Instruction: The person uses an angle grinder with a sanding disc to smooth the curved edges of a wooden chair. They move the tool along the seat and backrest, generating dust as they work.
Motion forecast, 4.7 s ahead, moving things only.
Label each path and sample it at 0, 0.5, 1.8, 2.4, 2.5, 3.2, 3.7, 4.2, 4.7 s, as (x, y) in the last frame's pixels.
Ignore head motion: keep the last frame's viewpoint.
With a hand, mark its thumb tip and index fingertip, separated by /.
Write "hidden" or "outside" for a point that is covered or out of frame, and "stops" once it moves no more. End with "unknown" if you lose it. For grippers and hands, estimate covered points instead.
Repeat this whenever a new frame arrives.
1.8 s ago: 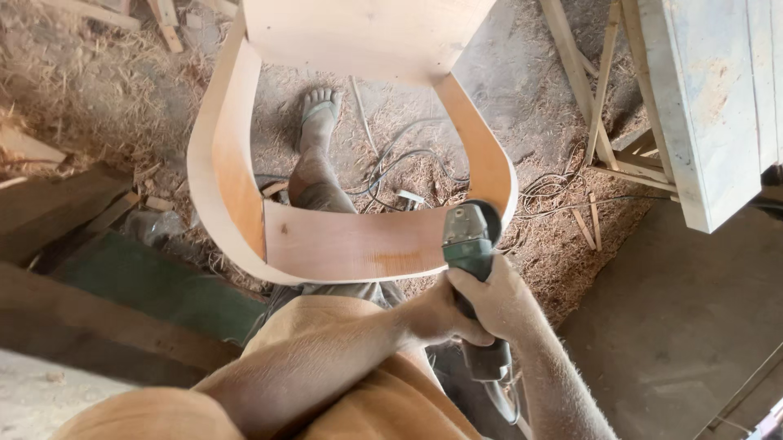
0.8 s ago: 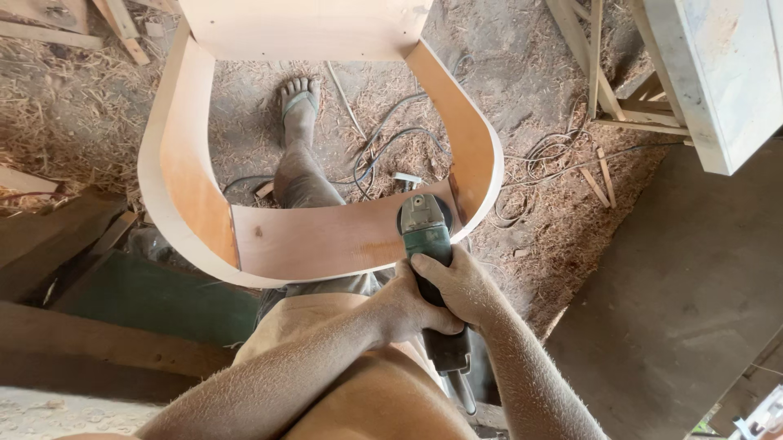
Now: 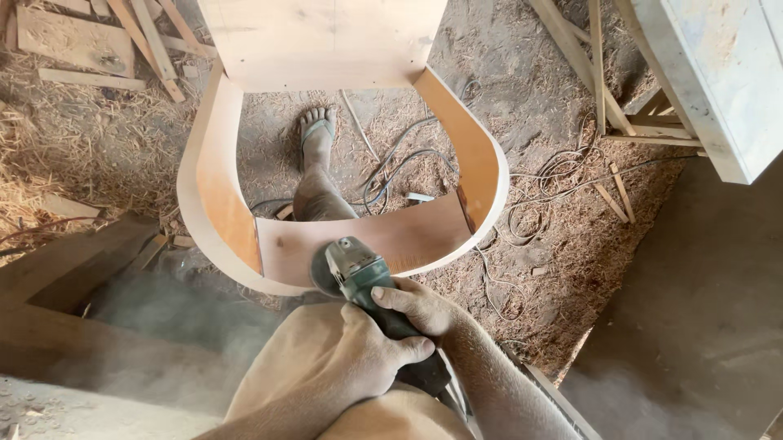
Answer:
green and black angle grinder: (384, 308) (448, 299) (441, 314) (479, 302) (461, 306) (432, 307) (386, 324) (440, 313) (386, 329)
left hand: (427, 344)/(365, 315) (473, 345)/(462, 302) (475, 361)/(454, 310) (515, 372)/(469, 295) (496, 364)/(450, 297) (469, 362)/(422, 313) (434, 373)/(363, 320) (478, 373)/(409, 299) (427, 376)/(364, 319)
right hand: (377, 290)/(360, 294) (424, 292)/(439, 286) (425, 299)/(421, 302) (465, 289)/(472, 286) (445, 295)/(451, 293) (417, 295)/(419, 293) (381, 306)/(359, 309) (431, 292)/(416, 289) (375, 308)/(359, 309)

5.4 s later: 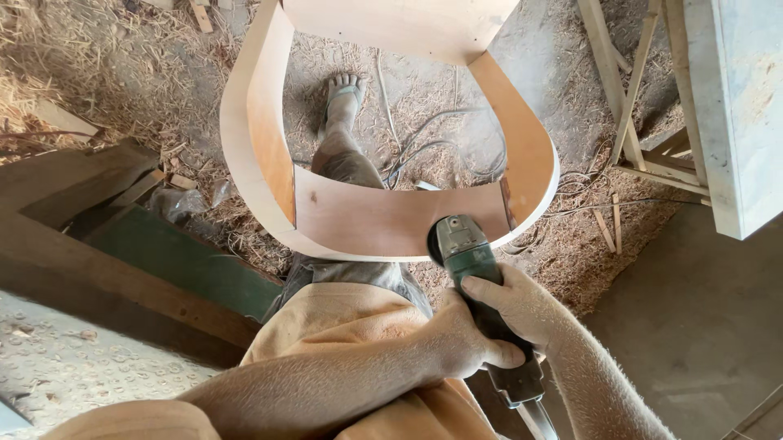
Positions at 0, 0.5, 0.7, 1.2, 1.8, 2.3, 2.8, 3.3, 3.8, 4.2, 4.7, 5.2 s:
green and black angle grinder: (485, 301) (512, 295) (474, 296) (496, 290) (465, 293) (429, 296) (484, 292) (541, 281) (541, 276) (454, 285) (471, 283) (477, 282)
left hand: (518, 357)/(490, 304) (523, 363)/(500, 288) (507, 357)/(476, 286) (521, 340)/(494, 274) (493, 343)/(450, 296) (471, 346)/(422, 288) (517, 339)/(496, 292) (568, 327)/(566, 289) (557, 339)/(530, 267) (486, 333)/(455, 279) (503, 342)/(468, 277) (506, 337)/(466, 276)
right hand: (467, 283)/(463, 285) (492, 285)/(506, 279) (464, 287)/(464, 279) (484, 270)/(483, 269) (463, 276)/(443, 275) (439, 272)/(406, 271) (464, 279)/(461, 279) (512, 267)/(522, 269) (520, 260)/(526, 261) (443, 272)/(442, 267) (461, 267)/(459, 265) (466, 266)/(472, 268)

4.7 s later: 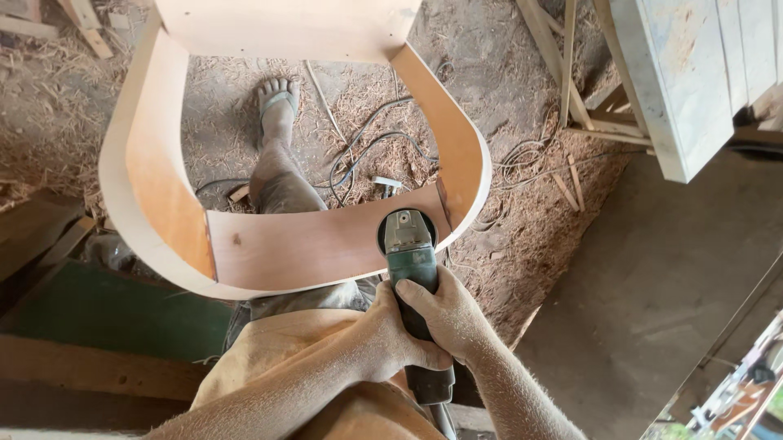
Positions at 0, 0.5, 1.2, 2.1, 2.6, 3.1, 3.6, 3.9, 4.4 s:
green and black angle grinder: (417, 298) (425, 295) (424, 284) (416, 278) (413, 274) (413, 274) (402, 277) (407, 262) (401, 264)
left hand: (449, 362)/(416, 291) (456, 353)/(415, 288) (454, 344)/(418, 285) (443, 332)/(403, 280) (446, 327)/(411, 272) (444, 330)/(418, 278) (435, 322)/(393, 272) (435, 316)/(405, 256) (428, 314)/(385, 263)
right hand: (403, 285)/(407, 277) (409, 281)/(422, 277) (405, 274)/(422, 267) (398, 265)/(416, 262) (392, 264)/(411, 263) (397, 260)/(413, 256) (390, 259)/(386, 262) (387, 249)/(410, 253) (389, 248)/(393, 257)

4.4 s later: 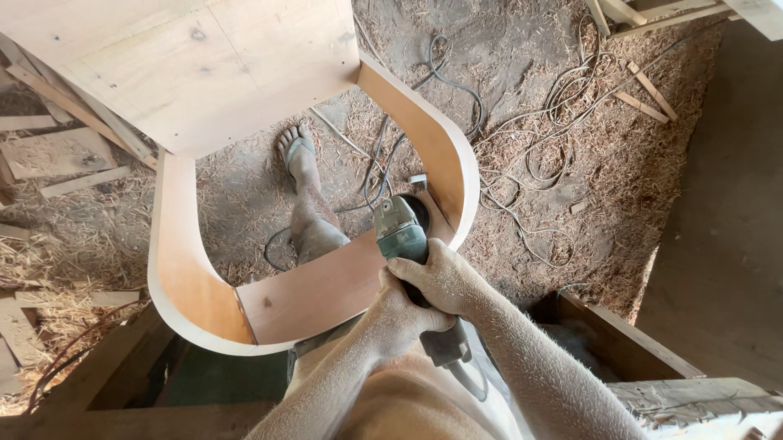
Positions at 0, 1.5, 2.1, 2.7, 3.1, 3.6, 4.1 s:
green and black angle grinder: (416, 274) (408, 293) (420, 311) (460, 255) (441, 295) (416, 317) (428, 261)
left hand: (451, 317)/(406, 274) (446, 341)/(445, 304) (459, 349)/(427, 307) (500, 312)/(490, 263) (482, 346)/(444, 293) (459, 357)/(397, 317) (463, 317)/(456, 268)
right hand: (392, 266)/(410, 267) (386, 291)/(412, 280) (395, 302)/(419, 293) (431, 252)/(455, 242) (418, 289)/(440, 270) (397, 305)/(392, 303) (401, 262)/(422, 257)

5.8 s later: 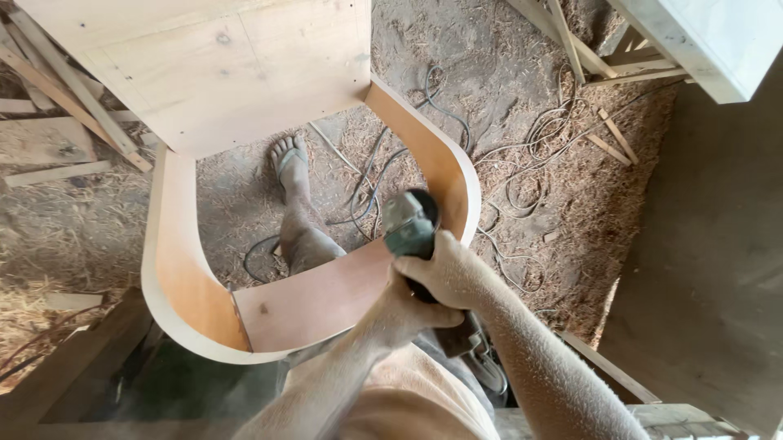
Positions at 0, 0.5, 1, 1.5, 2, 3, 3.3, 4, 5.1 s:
green and black angle grinder: (426, 266) (434, 263) (402, 305) (428, 287) (465, 257) (404, 295) (444, 275) (471, 242) (470, 273)
left hand: (459, 314)/(440, 265) (477, 301)/(463, 269) (446, 331)/(388, 296) (463, 309)/(456, 282) (492, 291)/(489, 250) (433, 321)/(395, 299) (463, 308)/(448, 270) (481, 295)/(497, 247) (489, 309)/(478, 265)
right hand: (402, 266)/(417, 269) (409, 256)/(430, 257) (383, 292)/(377, 294) (408, 279)/(420, 281) (438, 254)/(458, 252) (391, 284)/(397, 283) (425, 267)/(434, 265) (450, 240)/(482, 228) (450, 267)/(460, 263)

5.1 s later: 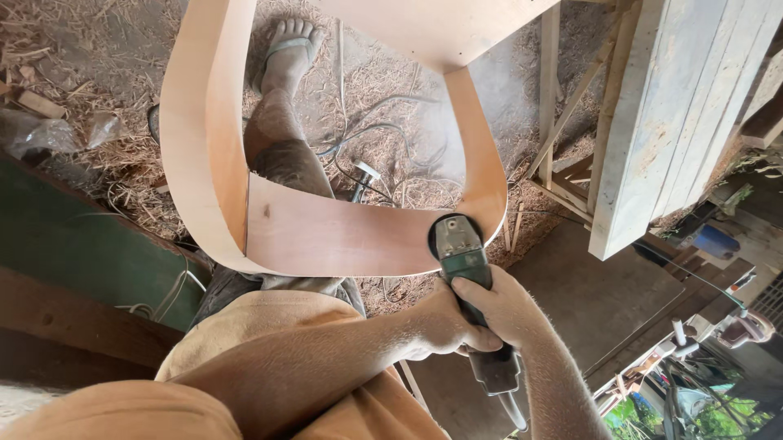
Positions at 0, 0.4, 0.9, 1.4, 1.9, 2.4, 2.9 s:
green and black angle grinder: (473, 299) (486, 300) (472, 304) (422, 309) (484, 310) (508, 299) (424, 302)
left hand: (496, 342)/(480, 295) (502, 343)/(504, 300) (496, 367)/(462, 297) (458, 349)/(409, 301) (506, 358)/(499, 308) (512, 362)/(512, 291) (461, 346)/(431, 297)
right hand: (458, 283)/(453, 281) (467, 282)/(476, 284) (466, 291)/(460, 281) (412, 294)/(404, 289) (465, 298)/(467, 294) (486, 292)/(508, 286) (413, 293)/(408, 287)

